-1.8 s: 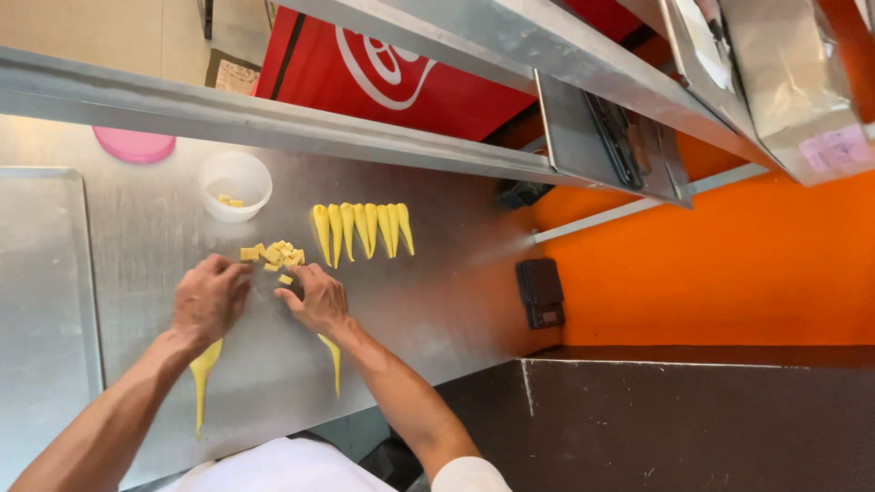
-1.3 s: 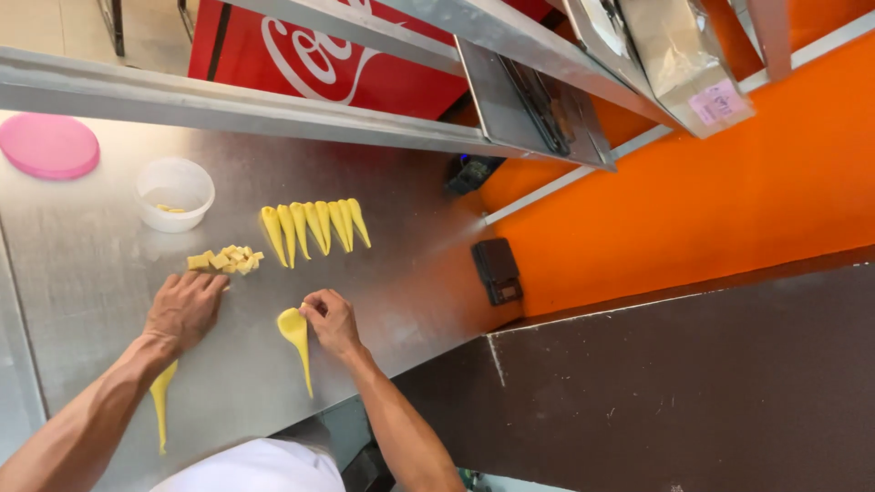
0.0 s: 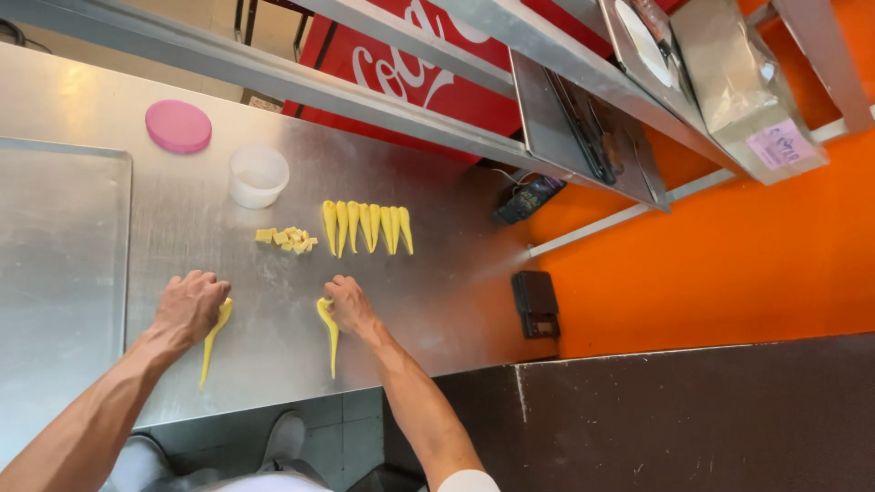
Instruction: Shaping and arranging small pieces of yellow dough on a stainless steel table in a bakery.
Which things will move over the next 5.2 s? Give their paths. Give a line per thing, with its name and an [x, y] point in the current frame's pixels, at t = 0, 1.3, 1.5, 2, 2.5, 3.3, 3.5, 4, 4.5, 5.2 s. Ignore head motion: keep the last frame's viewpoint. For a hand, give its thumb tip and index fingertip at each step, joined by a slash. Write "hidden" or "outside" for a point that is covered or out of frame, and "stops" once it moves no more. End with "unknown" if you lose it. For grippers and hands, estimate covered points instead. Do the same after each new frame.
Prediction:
yellow dough piece: [216, 325] [228, 323] [227, 333] [215, 318] [214, 329] [211, 379] [258, 384] [290, 347] [287, 357] [288, 354]
yellow dough piece: [330, 321] [342, 308] [347, 319] [335, 309] [333, 328] [336, 368] [345, 372] [313, 345] stops
left hand: [208, 300]/[216, 305] [265, 261]/[246, 275] [273, 281]/[252, 289] [217, 293]/[218, 284] [203, 334]/[217, 323] [207, 396]/[203, 373] [249, 401]/[255, 377] [296, 354]/[282, 342] [293, 356]/[284, 327] [326, 214]/[324, 213]
right hand: [336, 303]/[332, 301] [308, 263]/[324, 278] [310, 279]/[326, 293] [332, 289]/[332, 282] [341, 331]/[333, 312] [333, 388]/[345, 376] [344, 385]/[350, 364] [314, 344]/[321, 332] [312, 345]/[317, 334] [339, 217]/[340, 211]

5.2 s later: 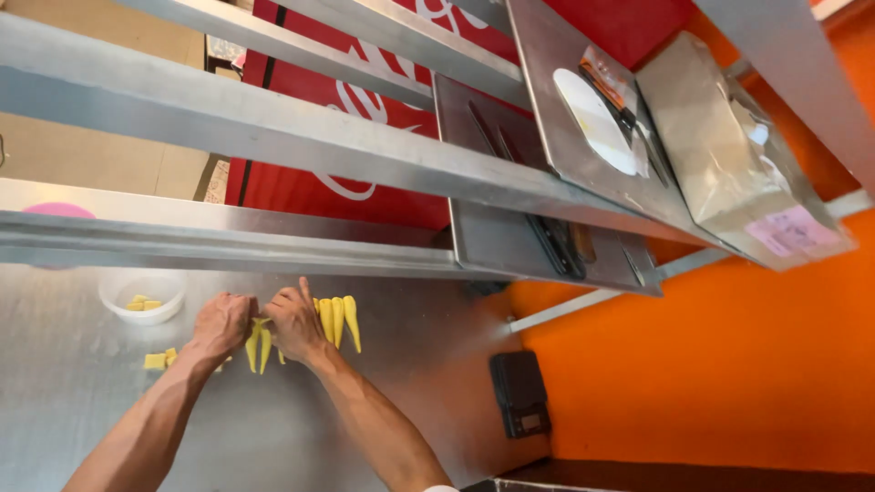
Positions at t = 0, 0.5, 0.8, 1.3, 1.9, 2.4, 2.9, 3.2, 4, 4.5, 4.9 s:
yellow dough piece: [253, 344] [114, 485] [121, 473] [94, 488] [87, 491] [90, 472] [82, 476] outside [90, 491] [90, 491] [101, 481]
yellow dough piece: [265, 344] [259, 478] [245, 481] [256, 485] [260, 467] [265, 452] [257, 467] [263, 478] [263, 471] [263, 471] [267, 464]
small cheese cube: hidden hidden hidden hidden hidden hidden hidden hidden [269, 410] [274, 448] hidden
small cheese cube: hidden hidden hidden hidden hidden hidden hidden hidden [164, 367] [131, 409] [100, 449]
left hand: [250, 321]/[247, 321] [111, 442]/[116, 448] [106, 443]/[134, 432] [95, 437]/[102, 441] [162, 410]/[149, 378] outside outside outside [155, 379]/[161, 358] [118, 396]/[131, 367] [88, 467]/[102, 443]
right hand: [265, 325]/[264, 319] [272, 436]/[267, 442] [238, 388]/[246, 378] [225, 420]/[230, 402] [218, 403]/[229, 380] outside outside outside [266, 420]/[272, 413] [282, 451]/[273, 448] [276, 446]/[275, 448]

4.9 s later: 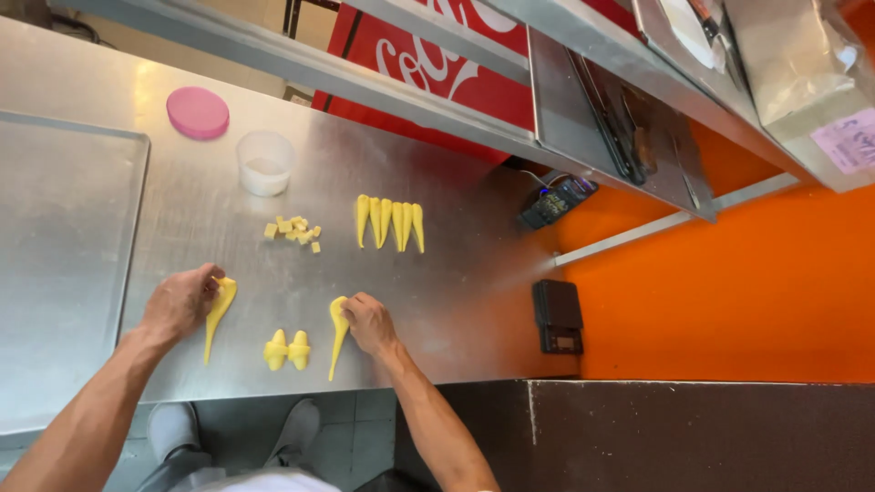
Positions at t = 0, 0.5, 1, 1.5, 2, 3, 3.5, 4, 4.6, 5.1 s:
yellow dough piece: [219, 306] [217, 309] [208, 331] [216, 320] [219, 331] [218, 301] [218, 301] [218, 301] [223, 309] [214, 308]
yellow dough piece: [339, 324] [331, 328] [331, 346] [335, 333] [340, 339] [342, 329] [333, 357] [330, 369] [325, 374] [325, 374]
left hand: [210, 294]/[220, 279] [228, 289]/[219, 288] [258, 267]/[237, 281] [261, 254]/[240, 270] [268, 268]/[249, 281] [196, 268]/[197, 269] [203, 264]/[201, 269] [200, 259]/[199, 266] [214, 278]/[214, 280] [235, 249]/[228, 259]
right hand: [347, 312]/[346, 313] [346, 302]/[341, 309] [315, 280]/[319, 277] [310, 271]/[326, 288] [315, 276]/[327, 291] [341, 327]/[348, 304] [336, 364]/[344, 358] [335, 392]/[339, 371] [205, 367]/[210, 348] [194, 373]/[179, 351]

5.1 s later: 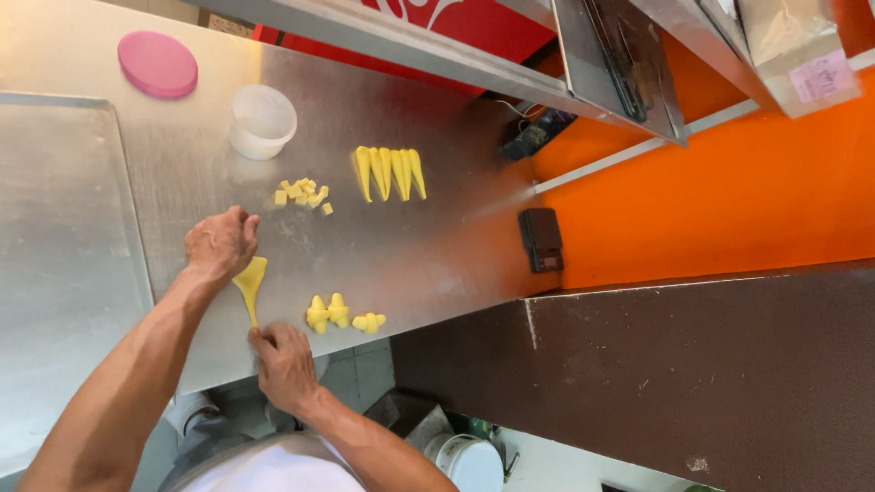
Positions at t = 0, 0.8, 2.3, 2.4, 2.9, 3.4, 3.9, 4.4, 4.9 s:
yellow dough piece: [250, 280] [250, 295] [260, 321] [259, 320] [278, 322] [285, 310] [293, 314] [295, 313] [295, 306]
yellow dough piece: [369, 323] [369, 323] [375, 319] [371, 315] [380, 318] [357, 297] stops
left hand: [253, 217]/[244, 228] [273, 225]/[254, 240] [262, 319]/[245, 308] [270, 328]/[259, 309] [290, 337]/[282, 310] [300, 312]/[280, 304] [308, 309]/[294, 310] [309, 309]/[293, 303] [319, 327]/[325, 304]
right hand: [265, 346]/[249, 329] [268, 359]/[257, 332] [395, 315]/[391, 304] [384, 315]/[386, 307] [371, 332]/[390, 304] [357, 300]/[362, 286] [360, 303]/[361, 296] [363, 307]/[366, 302] [357, 321]/[346, 294]

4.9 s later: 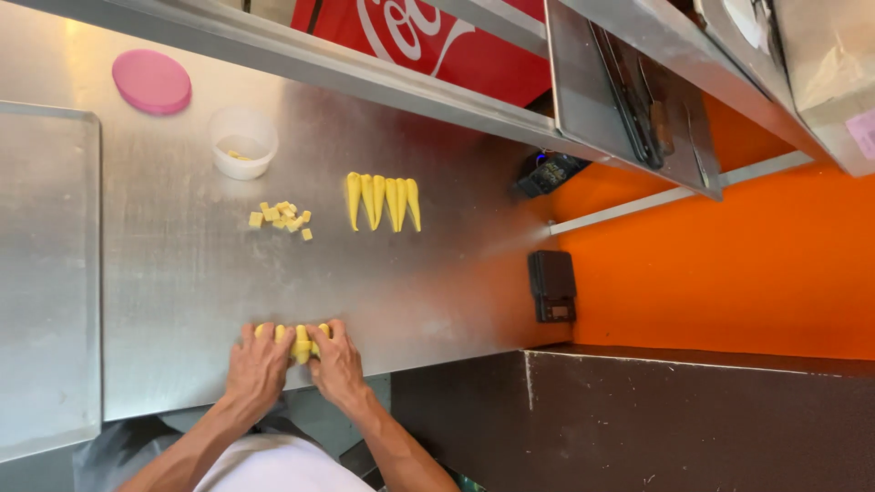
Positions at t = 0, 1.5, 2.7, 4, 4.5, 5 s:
yellow dough piece: [280, 338] outside hidden hidden hidden hidden
yellow dough piece: [302, 343] outside hidden hidden hidden hidden
yellow dough piece: [260, 333] outside hidden hidden hidden hidden
yellow dough piece: [323, 335] outside hidden hidden hidden hidden
yellow dough piece: [354, 197] [354, 197] [357, 212] [261, 311] [261, 298] [260, 320]
yellow dough piece: [368, 197] [368, 197] [378, 213] [355, 305] [356, 290] [357, 308]
left hand: [280, 359]/[289, 336] outside [341, 209]/[341, 201] [300, 260]/[282, 251] [264, 344]/[242, 340] [246, 347]/[241, 341]
right hand: [316, 359]/[307, 328] outside [380, 212]/[380, 204] [318, 256]/[329, 246] [354, 335]/[361, 342] [355, 350]/[357, 348]

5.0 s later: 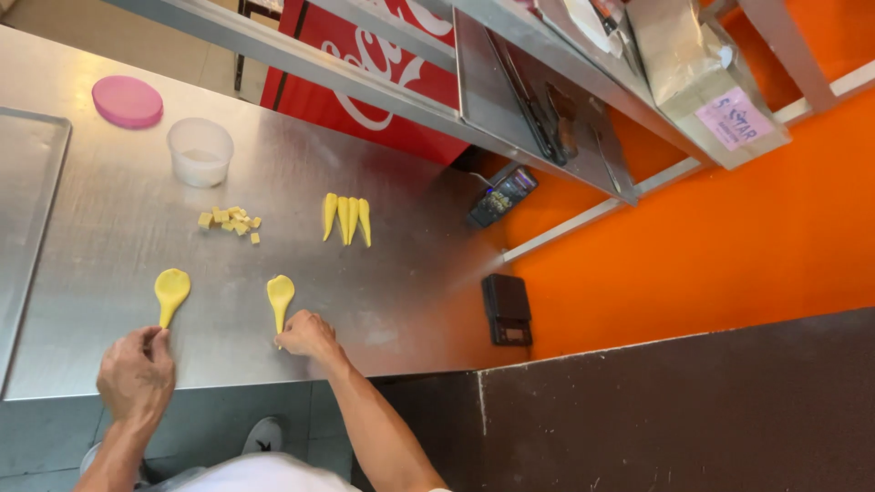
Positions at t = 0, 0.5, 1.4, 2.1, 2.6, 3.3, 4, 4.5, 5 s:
small cheese cube: [256, 238] [256, 238] [257, 247] [281, 290] [289, 288] [284, 286] [284, 286] hidden hidden
left hand: [160, 335]/[157, 330] [185, 396]/[167, 362] [196, 264]/[199, 255] [253, 249]/[252, 241] [183, 294]/[196, 279] [175, 336]/[164, 330] [164, 408]/[162, 367] [189, 275]/[189, 283] [227, 256]/[208, 267]
right hand: [279, 345]/[283, 346] [283, 363]/[291, 357] [258, 251]/[262, 250] [283, 303]/[279, 297] [293, 302]/[291, 300] [312, 337]/[315, 331] [298, 291]/[296, 285] [288, 289]/[289, 285] [274, 266]/[268, 260]

